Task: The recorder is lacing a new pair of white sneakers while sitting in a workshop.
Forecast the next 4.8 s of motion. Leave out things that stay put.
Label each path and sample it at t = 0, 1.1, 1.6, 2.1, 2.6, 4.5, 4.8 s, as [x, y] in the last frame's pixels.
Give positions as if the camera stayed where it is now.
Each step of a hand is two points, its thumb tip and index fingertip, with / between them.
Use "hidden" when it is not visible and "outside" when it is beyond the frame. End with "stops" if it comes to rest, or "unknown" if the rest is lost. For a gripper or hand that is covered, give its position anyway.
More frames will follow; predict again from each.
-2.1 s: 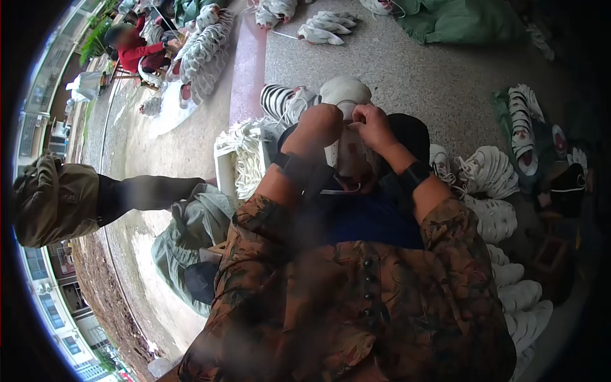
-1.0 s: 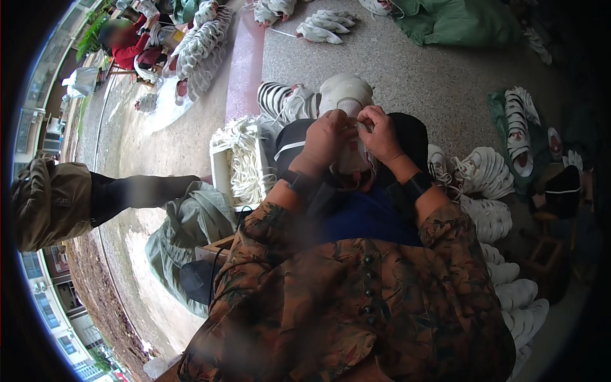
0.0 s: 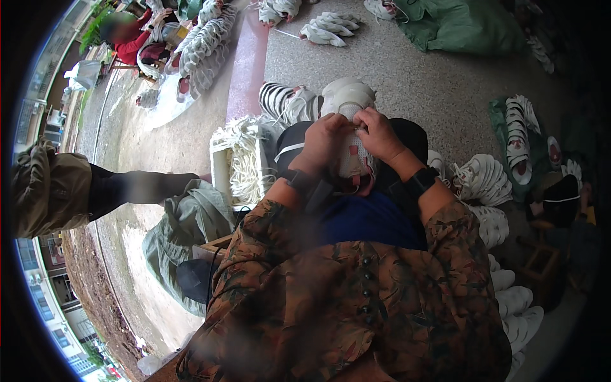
left hand: [344, 134]/[347, 128] [349, 133]/[348, 127] [348, 134]/[345, 128] [245, 133]/[243, 128] [173, 161]/[178, 159] [164, 195]/[165, 197] [169, 199]/[171, 205]
right hand: [359, 130]/[357, 124] [361, 124]/[359, 123] [375, 130]/[368, 123] [470, 111]/[468, 107] [470, 135]/[467, 118] [571, 183]/[571, 188] [465, 151]/[468, 158]

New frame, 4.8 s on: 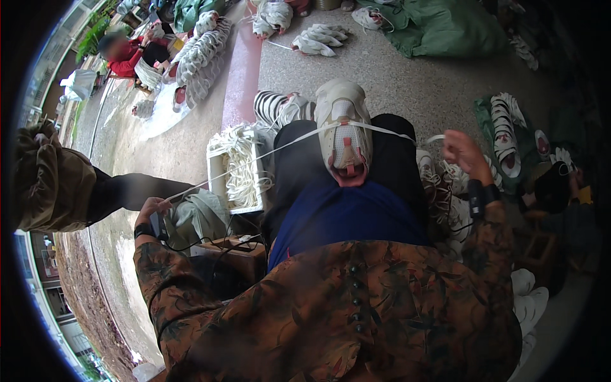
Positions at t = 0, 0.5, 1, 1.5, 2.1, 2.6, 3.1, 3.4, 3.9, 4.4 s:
flat white shoelace: [342, 123] [340, 124] [338, 124] [337, 123] [338, 121] [336, 121] [328, 128] [317, 131] [318, 122] [331, 124]
left hand: [167, 199]/[169, 206] [295, 135]/[298, 147] [342, 158]/[344, 149] [344, 142]/[346, 136] [355, 147]/[349, 136] [354, 136]/[351, 133] [342, 158]/[343, 146] [285, 139]/[287, 136] [333, 138]/[329, 142] [330, 126]/[327, 127]
right hand: [451, 140]/[454, 146] [360, 122]/[363, 125] [357, 121]/[363, 123] [352, 121]/[358, 121] [356, 127]/[359, 125] [364, 127]/[359, 124] [368, 125]/[366, 123] [345, 131]/[345, 129] [351, 132]/[347, 120] [345, 131]/[343, 123]

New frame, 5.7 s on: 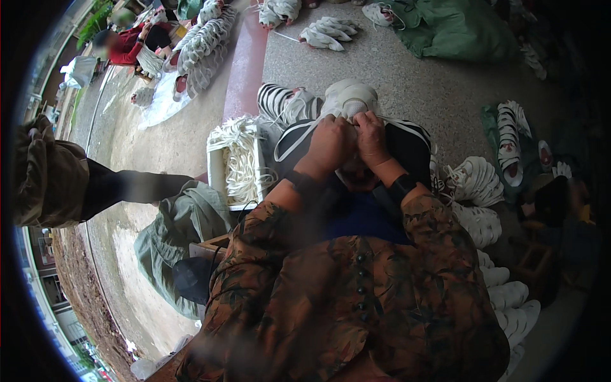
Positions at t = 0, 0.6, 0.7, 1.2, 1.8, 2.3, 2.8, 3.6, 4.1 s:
flat white shoelace: [348, 120] [343, 129] [341, 130] [343, 131] [354, 130] [349, 126] [348, 123] [367, 134] [412, 155]
left hand: [347, 140]/[344, 138] [341, 134]/[340, 134] [340, 133]/[339, 133] [337, 132]/[337, 131] [358, 157]/[354, 148] [348, 135]/[349, 134] [353, 137]/[355, 135] [353, 157]/[357, 149] [327, 118]/[326, 121]
right hand: [355, 124]/[355, 123] [347, 133]/[349, 133] [346, 132]/[347, 133] [354, 145]/[355, 149] [376, 126]/[375, 124] [355, 136]/[353, 137] [353, 135]/[352, 138] [424, 134]/[419, 141] [539, 258]/[538, 256]

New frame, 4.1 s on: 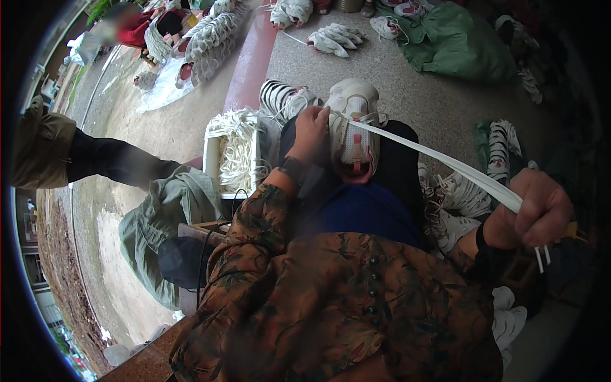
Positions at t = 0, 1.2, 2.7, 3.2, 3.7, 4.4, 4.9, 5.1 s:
flat white shoelace: [411, 144] [420, 133] [359, 131] [349, 132] [360, 190] [357, 184] [362, 182] [362, 178]
left hand: [330, 112]/[328, 116] [304, 99]/[310, 100] [371, 157]/[359, 160] [387, 160]/[362, 175] [389, 270]/[352, 258] [373, 258]/[351, 243] [378, 253]/[354, 242] [375, 250]/[351, 236]
right hand: [531, 227]/[529, 233] [544, 175]/[542, 192] [378, 104]/[383, 114] [347, 115]/[358, 113] [348, 109]/[359, 108] [369, 142]/[370, 140] [372, 138]/[366, 130] [359, 134]/[357, 134]

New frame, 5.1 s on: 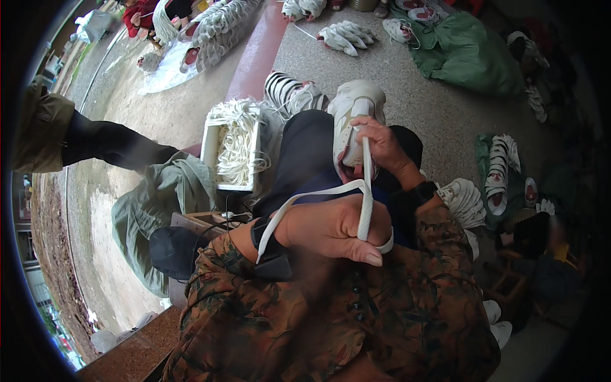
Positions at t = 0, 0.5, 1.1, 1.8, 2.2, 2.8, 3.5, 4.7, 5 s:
flat white shoelace: [366, 184] [356, 129] [365, 128] [356, 124] [356, 124] [363, 129] stops
left hand: [376, 263]/[352, 245] [237, 131]/[238, 146] [351, 142]/[347, 139] [349, 140]/[344, 137] [355, 140]/[347, 136] [351, 141]/[347, 136] [344, 137]/[343, 134] [199, 112]/[200, 109] [139, 142]/[139, 144]
right hand: [365, 137]/[363, 137] [444, 165]/[444, 175] [381, 131]/[375, 122] [365, 126]/[370, 126] [364, 119]/[367, 119] [374, 145]/[367, 137] [376, 132]/[358, 124] [481, 169]/[481, 171] [514, 206]/[515, 210]

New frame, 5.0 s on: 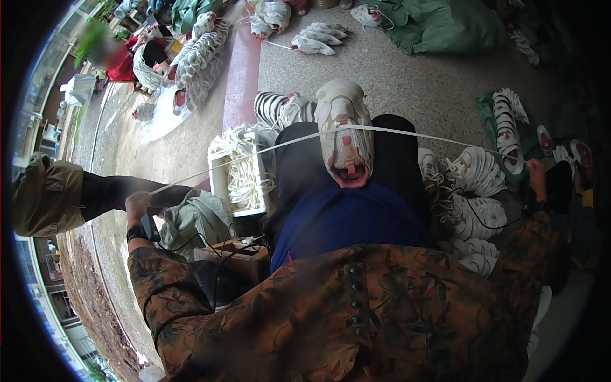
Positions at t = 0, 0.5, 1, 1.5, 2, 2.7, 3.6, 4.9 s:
flat white shoelace: [345, 127] [342, 128] [344, 123] [344, 125] [343, 124] [332, 125] [335, 125] [349, 127]
left hand: [150, 192]/[150, 193] [259, 151]/[259, 156] [324, 126]/[327, 129] [327, 130]/[327, 136] [328, 126]/[326, 130] [327, 128]/[326, 132] [332, 128]/[328, 128] [333, 139]/[329, 138]
right hand: [529, 162]/[531, 166] [435, 151]/[438, 153] [361, 124]/[368, 126] [355, 122]/[364, 125] [358, 133]/[361, 128] [347, 135]/[340, 129] [344, 135]/[338, 129] [399, 118]/[399, 121]

